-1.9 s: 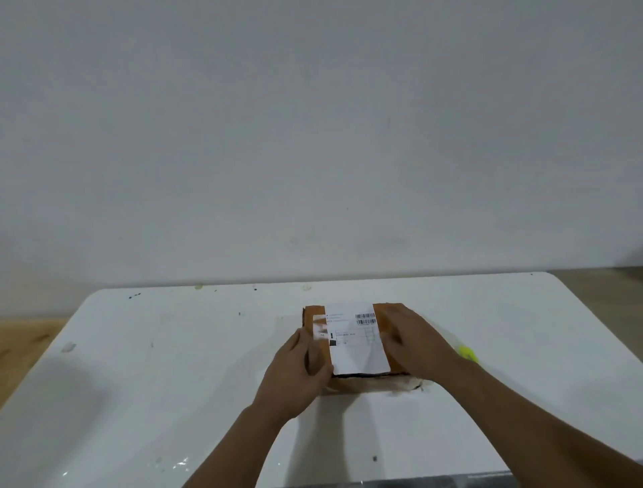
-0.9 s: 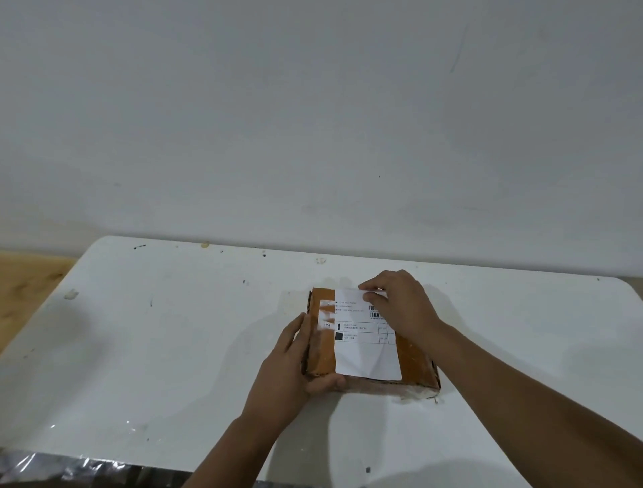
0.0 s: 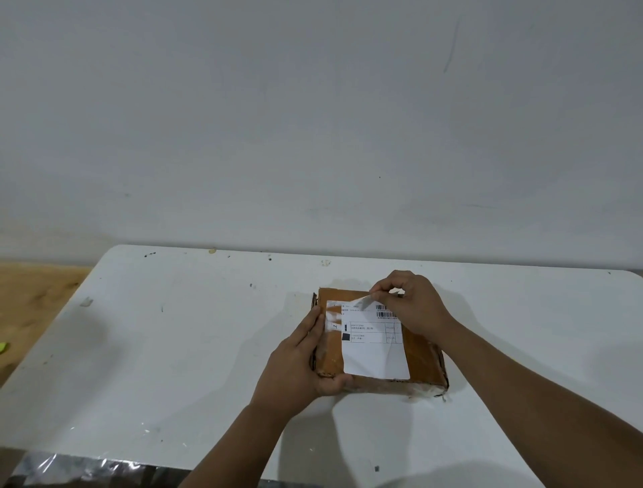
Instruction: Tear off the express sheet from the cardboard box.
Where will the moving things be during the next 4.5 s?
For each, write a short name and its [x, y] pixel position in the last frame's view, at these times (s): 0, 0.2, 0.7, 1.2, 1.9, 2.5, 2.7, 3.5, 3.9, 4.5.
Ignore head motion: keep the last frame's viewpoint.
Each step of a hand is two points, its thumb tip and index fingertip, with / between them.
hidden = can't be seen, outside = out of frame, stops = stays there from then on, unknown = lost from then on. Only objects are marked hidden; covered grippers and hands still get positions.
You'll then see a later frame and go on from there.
brown cardboard box: [378, 342] [378, 343] [379, 339] [385, 337] [384, 337] [385, 337] [385, 335] [387, 333] [395, 336] [395, 335]
white shipping label: [373, 339] [374, 340] [378, 338] [384, 338] [383, 337] [384, 340] [385, 337] [394, 338] [399, 342] [409, 345]
left hand: [354, 377]/[325, 305] [352, 378]/[324, 307] [363, 376]/[329, 302] [364, 380]/[345, 286] [362, 368]/[347, 277] [359, 364]/[348, 276] [360, 361]/[348, 275] [363, 360]/[350, 275] [380, 376]/[365, 279] [377, 373]/[373, 285]
right hand: [374, 291]/[369, 296] [377, 295]/[375, 297] [370, 298]/[374, 291] [389, 302]/[393, 291] [393, 305]/[390, 300] [404, 312]/[398, 310] [406, 315]/[401, 310] [421, 322]/[416, 322] [427, 325]/[423, 326] [442, 327]/[441, 332]

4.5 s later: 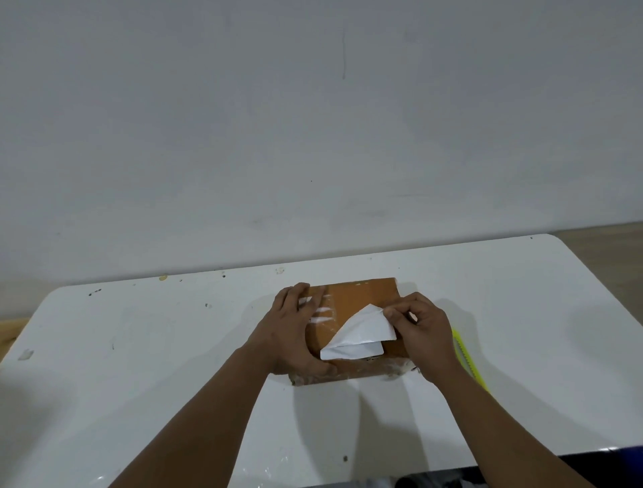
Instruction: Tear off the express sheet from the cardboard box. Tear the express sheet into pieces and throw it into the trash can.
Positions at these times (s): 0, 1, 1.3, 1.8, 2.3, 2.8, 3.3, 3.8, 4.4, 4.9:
white shipping label: [360, 334] [399, 284] [413, 329] [537, 440] outside outside outside outside outside outside
left hand: [335, 367]/[322, 283] [358, 368]/[327, 274] [406, 314]/[406, 290] [530, 414]/[529, 416] outside outside outside outside outside outside
right hand: [389, 311]/[387, 317] [461, 289]/[452, 298] [478, 334]/[465, 345] [603, 438]/[561, 441] outside outside outside outside outside outside

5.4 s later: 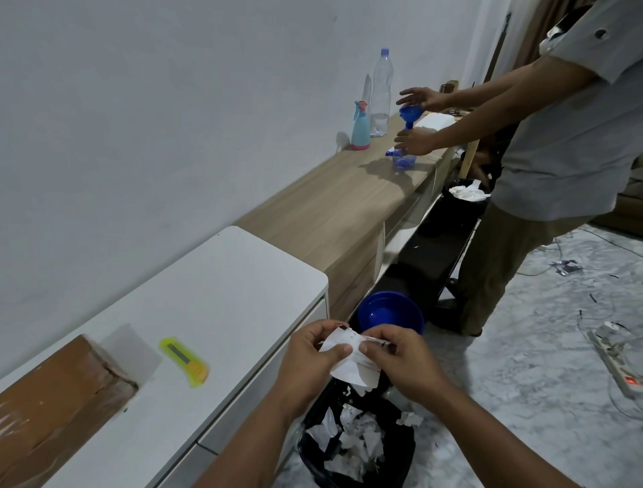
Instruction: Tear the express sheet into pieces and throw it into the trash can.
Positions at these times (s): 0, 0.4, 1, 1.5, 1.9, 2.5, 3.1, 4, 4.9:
white shipping label: [353, 358] [350, 355] [350, 355] [342, 361] [356, 335] [344, 351] [343, 362] [346, 381] [346, 380]
left hand: [349, 346]/[350, 328] [351, 334]/[342, 295] [341, 327]/[346, 337] [324, 329]/[332, 336] [319, 341]/[330, 337] [341, 353]/[289, 302] [339, 356]/[343, 345] [343, 366]/[346, 364] [347, 369]/[347, 372]
right hand: [361, 344]/[358, 331] [356, 338]/[351, 331] [353, 338]/[345, 332] [347, 347]/[338, 346] [369, 337]/[368, 318] [348, 356]/[361, 316] [342, 370]/[343, 372] [351, 381]/[356, 374] [353, 380]/[356, 362]

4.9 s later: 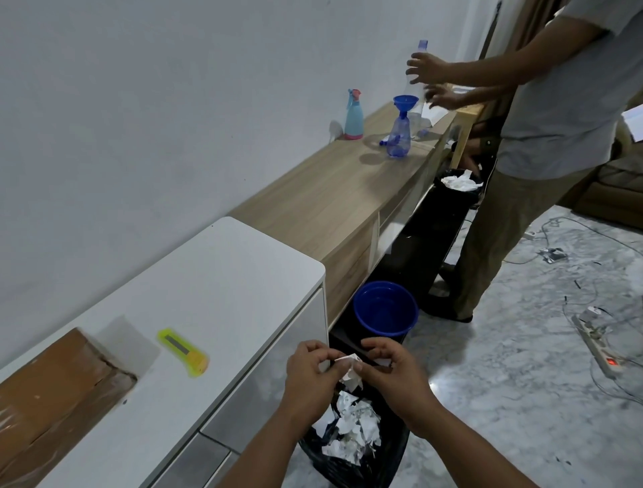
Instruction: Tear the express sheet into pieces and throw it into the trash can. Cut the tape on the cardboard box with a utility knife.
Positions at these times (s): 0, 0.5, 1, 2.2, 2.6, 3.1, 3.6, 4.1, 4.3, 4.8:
brown cardboard box: [56, 400] [56, 400] [56, 400] [56, 400] [69, 392] stops
white shipping label: [348, 365] [360, 373] [366, 382] hidden hidden hidden hidden hidden hidden hidden
yellow utility knife: [183, 351] [183, 351] [183, 351] [177, 347] [181, 345] [165, 341] [102, 319] [121, 326] [145, 349] [165, 373]
left hand: [348, 355]/[349, 358] [356, 364]/[355, 360] [360, 367]/[360, 351] [39, 459]/[25, 442] [30, 439]/outside [28, 448]/outside [32, 448]/outside [28, 444]/outside [27, 441]/outside [26, 447]/outside
right hand: [355, 365]/[357, 348] [363, 375]/[365, 373] [371, 361]/[372, 360] [175, 367]/[169, 350] [187, 363]/[188, 348] [160, 362]/[163, 354] [98, 337]/[89, 343] [108, 337]/[119, 352] [135, 363]/[136, 366] [155, 386]/[155, 380]

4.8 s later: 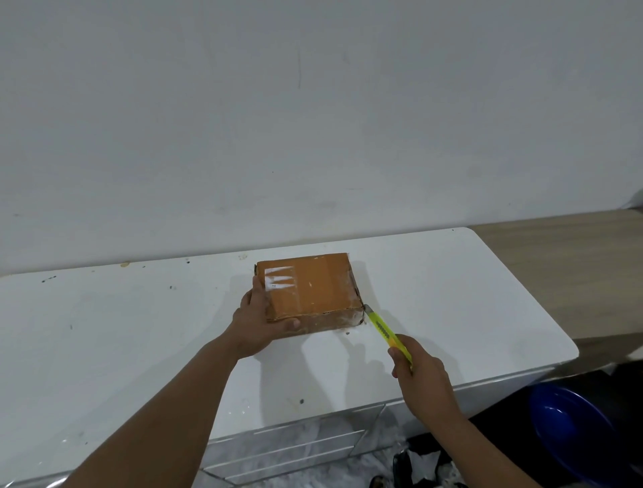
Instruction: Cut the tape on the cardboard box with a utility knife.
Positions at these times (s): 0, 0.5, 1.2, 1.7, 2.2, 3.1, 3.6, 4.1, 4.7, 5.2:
brown cardboard box: [307, 294] [309, 293] [310, 294] [303, 296] [304, 297] [286, 291] [286, 292] [286, 292] [257, 315] [261, 318]
yellow utility knife: [389, 336] [374, 332] [378, 311] [365, 285] [374, 285] [361, 347] [350, 353] [354, 339] [335, 305] [339, 306]
left hand: [302, 320]/[265, 274] [303, 318]/[267, 271] [276, 311]/[259, 284] [276, 329]/[310, 314] [284, 322]/[317, 312] [313, 332]/[326, 299] [319, 333]/[325, 300] [269, 310]/[272, 291] [278, 355]/[292, 298] [290, 355]/[308, 308]
right hand: [394, 346]/[389, 340] [382, 344]/[384, 330] [386, 319]/[389, 322] [375, 290]/[378, 296] [385, 292]/[383, 298] [367, 360]/[362, 350] [361, 361]/[357, 346] [364, 344]/[361, 336] [343, 310]/[345, 316] [352, 313]/[350, 317]

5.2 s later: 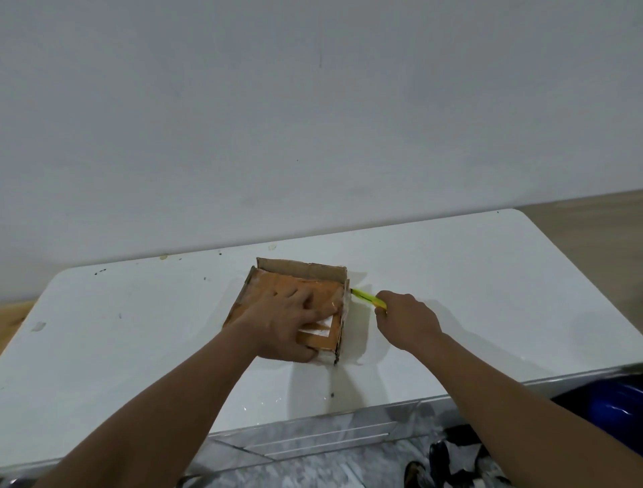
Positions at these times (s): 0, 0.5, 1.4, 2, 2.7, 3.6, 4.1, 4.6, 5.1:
brown cardboard box: [291, 309] [306, 314] [294, 316] [288, 311] [289, 312] [295, 311] [289, 298] [290, 291] [285, 292]
yellow utility knife: [370, 299] [391, 311] [394, 311] [384, 349] [373, 366] [366, 305] [371, 327] [345, 364] [346, 375]
left hand: [319, 349]/[337, 301] [344, 356]/[352, 295] [348, 292]/[327, 283] [336, 279]/[317, 249] [335, 279]/[315, 261] [293, 364]/[291, 295] [304, 344]/[295, 299] [309, 333]/[298, 292] [301, 333]/[293, 292]
right hand: [383, 306]/[382, 311] [403, 319]/[399, 325] [406, 321]/[407, 330] [390, 364]/[384, 356] [380, 376]/[375, 369] [376, 315]/[381, 318] [380, 338]/[376, 335] [355, 380]/[350, 364] [359, 391]/[355, 381]

